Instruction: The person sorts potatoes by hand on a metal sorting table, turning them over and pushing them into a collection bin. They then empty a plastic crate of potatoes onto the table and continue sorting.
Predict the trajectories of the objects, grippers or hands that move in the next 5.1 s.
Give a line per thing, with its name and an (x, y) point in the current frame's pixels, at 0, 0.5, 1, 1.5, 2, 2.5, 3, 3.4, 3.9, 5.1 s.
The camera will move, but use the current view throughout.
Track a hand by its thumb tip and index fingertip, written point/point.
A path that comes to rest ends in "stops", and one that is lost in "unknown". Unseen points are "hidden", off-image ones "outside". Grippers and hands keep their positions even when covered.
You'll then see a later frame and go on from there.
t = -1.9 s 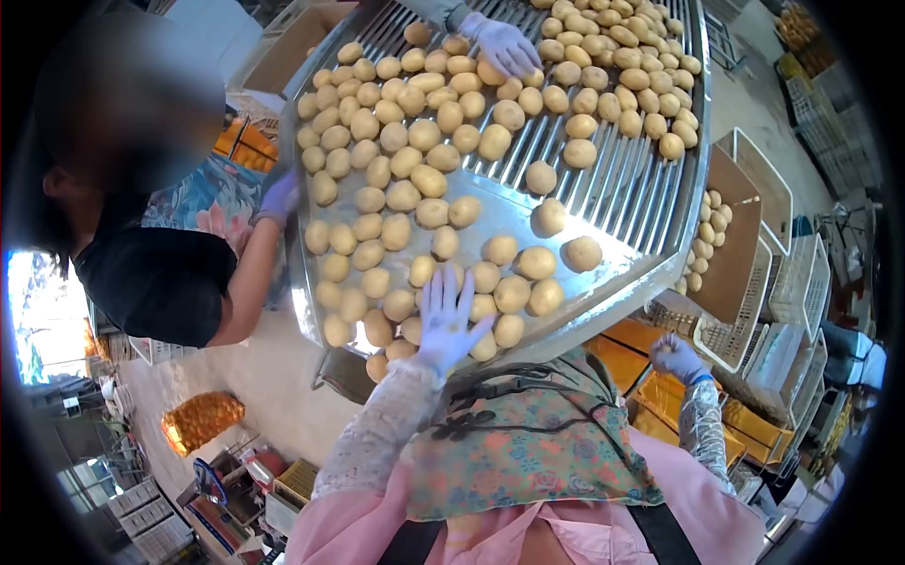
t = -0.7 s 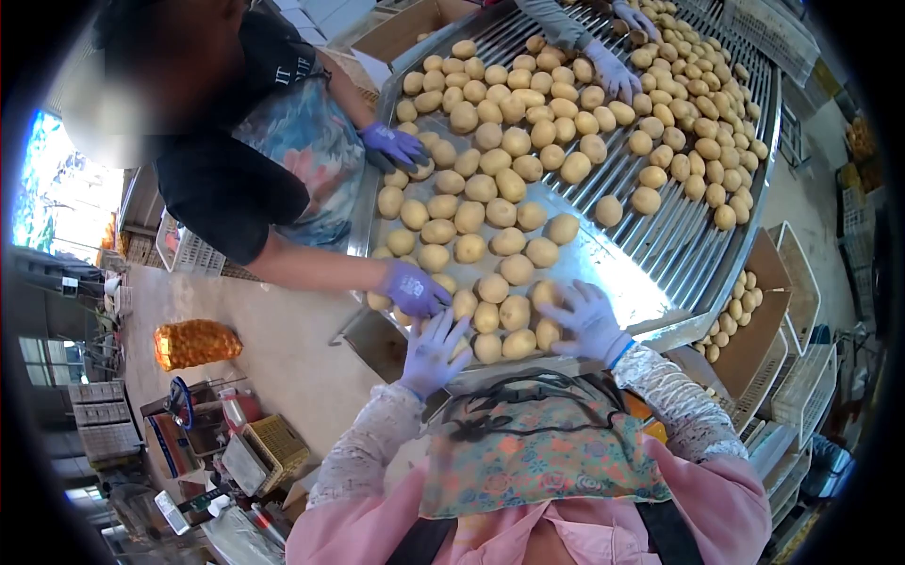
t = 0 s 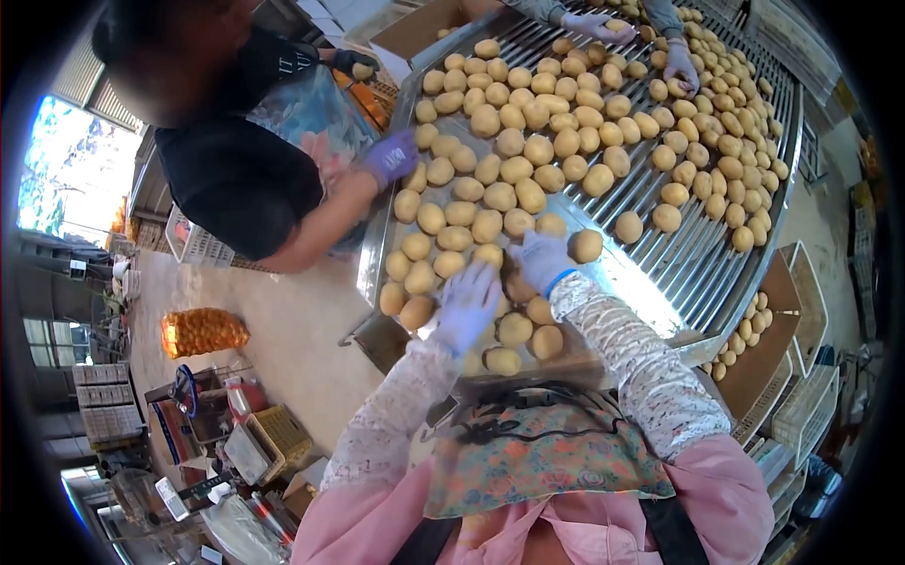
loose batch of yellow potatoes: (474, 282) (475, 282) (464, 304) (480, 306) (490, 274) (511, 236) (518, 265) (505, 253) (538, 250) (499, 285)
handful of yellow potatoes: (520, 282) (613, 300) (657, 458) hidden hidden hidden hidden hidden hidden hidden
large oblong potato: hidden hidden hidden hidden hidden hidden hidden (518, 153) (662, 250) hidden
left hand: (497, 297)/(493, 269) (570, 291)/(560, 259) (464, 319)/(455, 284) (462, 351)/(455, 317) (480, 259)/(467, 230) (507, 227)/(475, 199) (507, 349)/(505, 316) (509, 319)/(497, 294) (582, 324)/(580, 303) (462, 364)/(461, 332)
right hand: (515, 263)/(517, 254) (616, 305)/(598, 286) (691, 422)/(699, 407) (539, 364)/(554, 300) (642, 238)/(642, 217) (589, 112)/(600, 95) (571, 233)/(560, 208) (518, 133)/(510, 120) (651, 257)/(663, 228) (547, 363)/(543, 330)

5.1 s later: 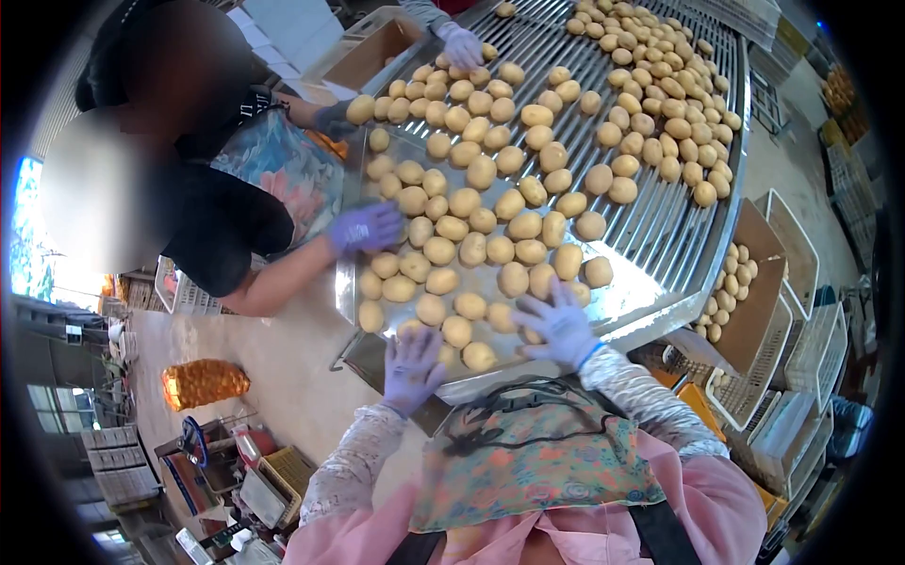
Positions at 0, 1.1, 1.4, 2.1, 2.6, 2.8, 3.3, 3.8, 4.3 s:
pair of yellow potatoes: hidden hidden hidden hidden hidden hidden (544, 298) (571, 314) (583, 321)
left hand: (445, 366)/(438, 334) (485, 350)/(479, 318) (488, 279)/(488, 257) (458, 354)/(456, 323) (466, 325)/(446, 301) (440, 314)/(427, 291) (448, 280)/(429, 250) (455, 336)/(447, 302) (489, 346)/(484, 309)
right hand: (528, 350)/(516, 318) (537, 324)/(527, 286) (491, 348)/(493, 318) (552, 345)/(543, 328) (509, 326)/(505, 316) (518, 285)/(517, 276) (521, 312)/(515, 299) (582, 288)/(563, 284) (589, 308)/(570, 289)

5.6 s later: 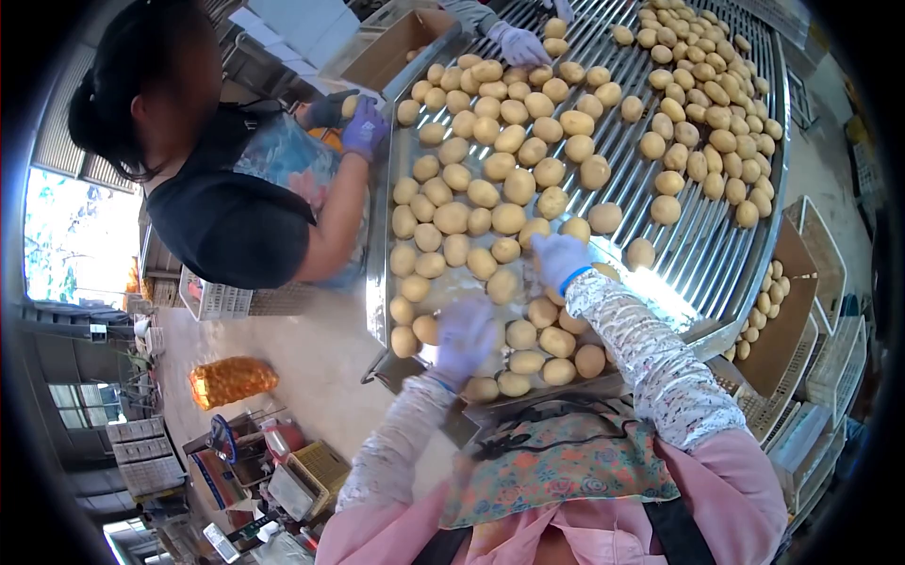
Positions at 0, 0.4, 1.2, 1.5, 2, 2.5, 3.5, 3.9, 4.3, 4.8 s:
loose batch of yellow potatoes: (488, 297) (520, 304) (514, 322) (488, 328) (497, 293) (497, 306) (492, 316) (502, 301) (495, 323) (485, 322)
round yellow potato: (539, 257) (658, 322) hidden hidden hidden hidden hidden hidden hidden hidden
left hand: (499, 336)/(492, 303) (561, 338)/(556, 301) (478, 390)/(477, 361) (453, 346)/(437, 324) (440, 309)/(422, 287) (531, 363)/(523, 328) (486, 352)/(479, 323) (514, 279)/(492, 251) (508, 397)/(503, 364) (540, 359)/(532, 325)
right hand: (539, 270)/(544, 253) (660, 331)/(656, 305) (596, 365)/(606, 305) (521, 392)/(500, 353) (564, 205)/(568, 161) (558, 310)/(544, 262) (617, 225)/(614, 196) (544, 220)/(545, 182) (566, 310)/(565, 283) (583, 302)/(588, 280)

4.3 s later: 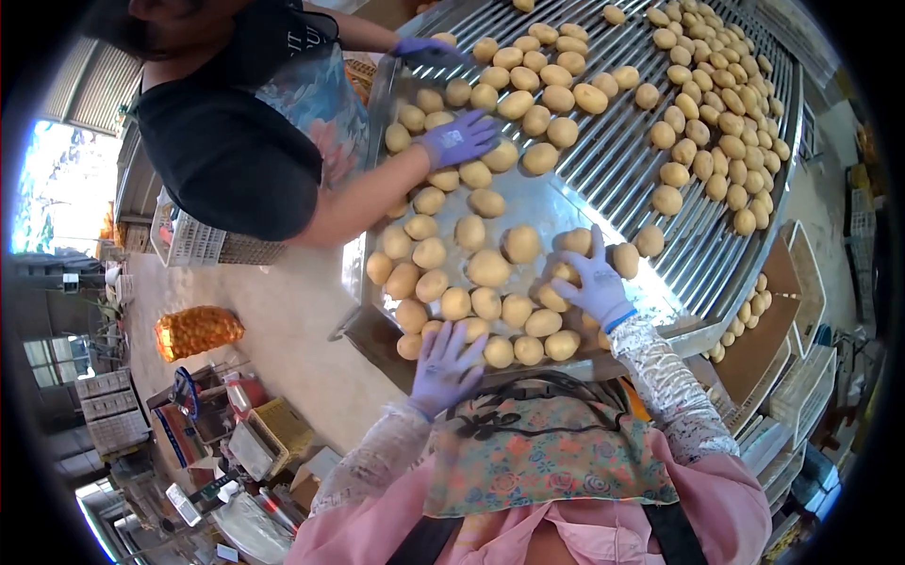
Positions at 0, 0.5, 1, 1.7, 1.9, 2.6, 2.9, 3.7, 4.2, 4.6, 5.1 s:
loose batch of yellow potatoes: (481, 290) (470, 287) (485, 282) (463, 296) (468, 287) (482, 290) (483, 265) (496, 266) (467, 270) (485, 250) (490, 269)
round yellow potato: (566, 274) (577, 274) (675, 447) hidden hidden hidden hidden hidden hidden hidden hidden
left hand: (486, 369)/(484, 334) (523, 333)/(519, 295) (466, 268)/(445, 238) (427, 311)/(400, 283) (488, 330)/(478, 297) (466, 351)/(454, 315) (487, 327)/(468, 295) (524, 338)/(523, 301) (443, 290)/(431, 269) (441, 262)/(442, 248) (485, 259)/(467, 229)
right hand: (557, 284)/(558, 256) (576, 279)/(583, 257) (682, 412)/(683, 403) (508, 358)/(514, 299) (562, 318)/(558, 287) (553, 319)/(549, 284) (502, 334)/(497, 320) (646, 325)/(668, 277) (496, 370)/(478, 328) (581, 157)/(581, 124) (514, 209)/(509, 176)

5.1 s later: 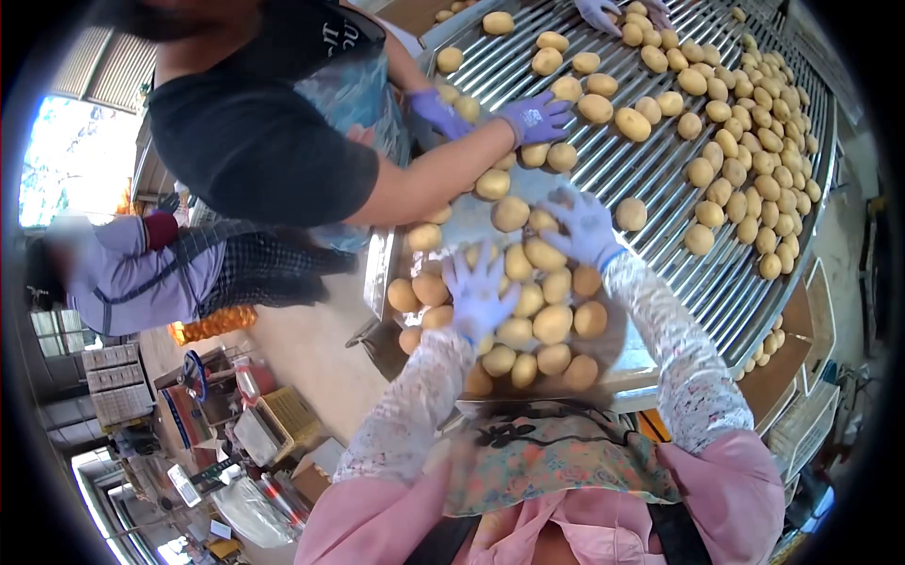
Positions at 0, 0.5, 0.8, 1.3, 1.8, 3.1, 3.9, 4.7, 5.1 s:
loose batch of yellow potatoes: (516, 297) (500, 317) (504, 298) (490, 315) (493, 312) (487, 288) (519, 310) (500, 309) (497, 318)
left hand: (511, 285)/(495, 252) (452, 378)/(439, 348) (501, 314)/(488, 282) (442, 357)/(438, 331) (513, 395)/(519, 365) (516, 329)/(510, 298) (524, 318)/(520, 282) (496, 315)/(472, 281) (449, 353)/(443, 328)
right hand: (546, 237)/(544, 201) (569, 380)/(557, 351) (506, 407)/(488, 392) (536, 382)/(527, 339) (653, 325)/(673, 284) (564, 335)/(554, 312) (545, 268)/(541, 220) (496, 411)/(484, 405) (543, 385)/(537, 344)

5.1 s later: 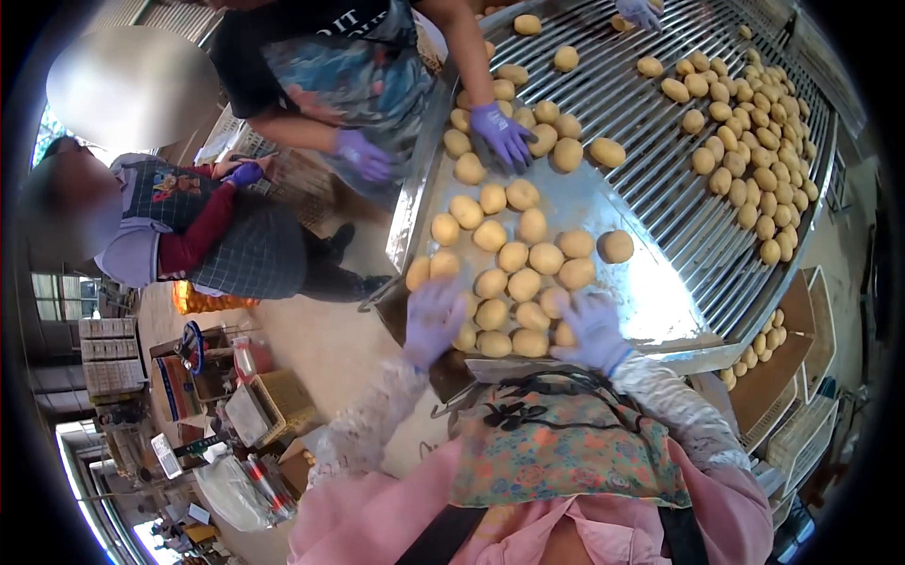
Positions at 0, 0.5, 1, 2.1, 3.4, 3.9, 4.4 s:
loose batch of yellow potatoes: (516, 275) (530, 269) (518, 243) (511, 268) (498, 257) (487, 269) (501, 263)
left hand: (468, 307)/(464, 282) (541, 332)/(546, 290) (504, 134)/(495, 111) (496, 339)/(492, 301) (527, 291)/(513, 261) (437, 271)/(432, 255) (561, 287)/(561, 262)
right hand: (557, 348)/(553, 304) (605, 289)/(603, 249) (572, 189)/(564, 168) (577, 346)/(563, 314) (555, 341)/(544, 309) (510, 358)/(492, 322) (538, 354)/(542, 360)

